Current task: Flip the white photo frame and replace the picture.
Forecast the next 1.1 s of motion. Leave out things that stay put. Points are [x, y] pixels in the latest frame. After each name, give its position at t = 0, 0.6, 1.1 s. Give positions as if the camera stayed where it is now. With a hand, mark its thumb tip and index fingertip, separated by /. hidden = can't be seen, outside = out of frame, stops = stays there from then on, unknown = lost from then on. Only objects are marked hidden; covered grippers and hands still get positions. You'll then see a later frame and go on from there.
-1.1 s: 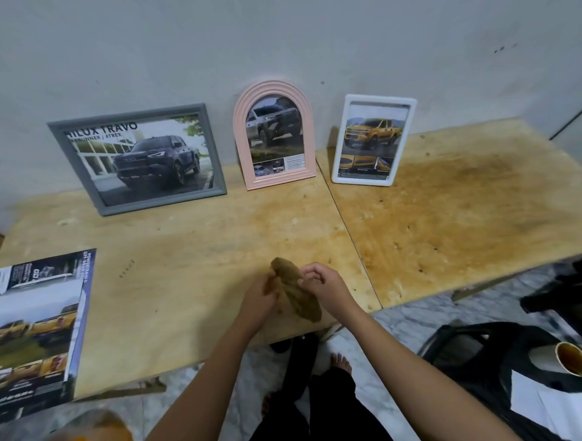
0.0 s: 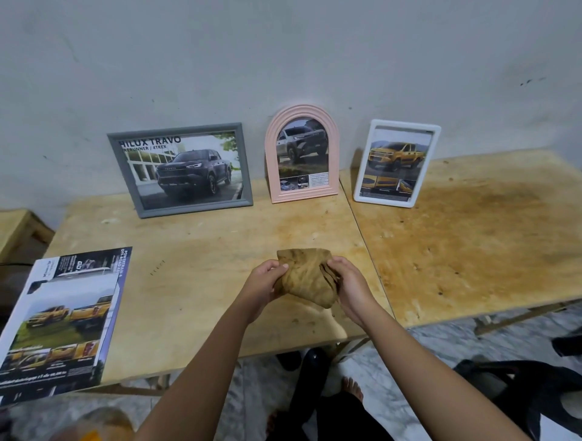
left hand: [287, 264]/[288, 272] [278, 260]/[282, 270] [283, 263]/[280, 259]
right hand: [325, 261]/[321, 263] [329, 265]/[337, 276] [345, 255]/[339, 250]

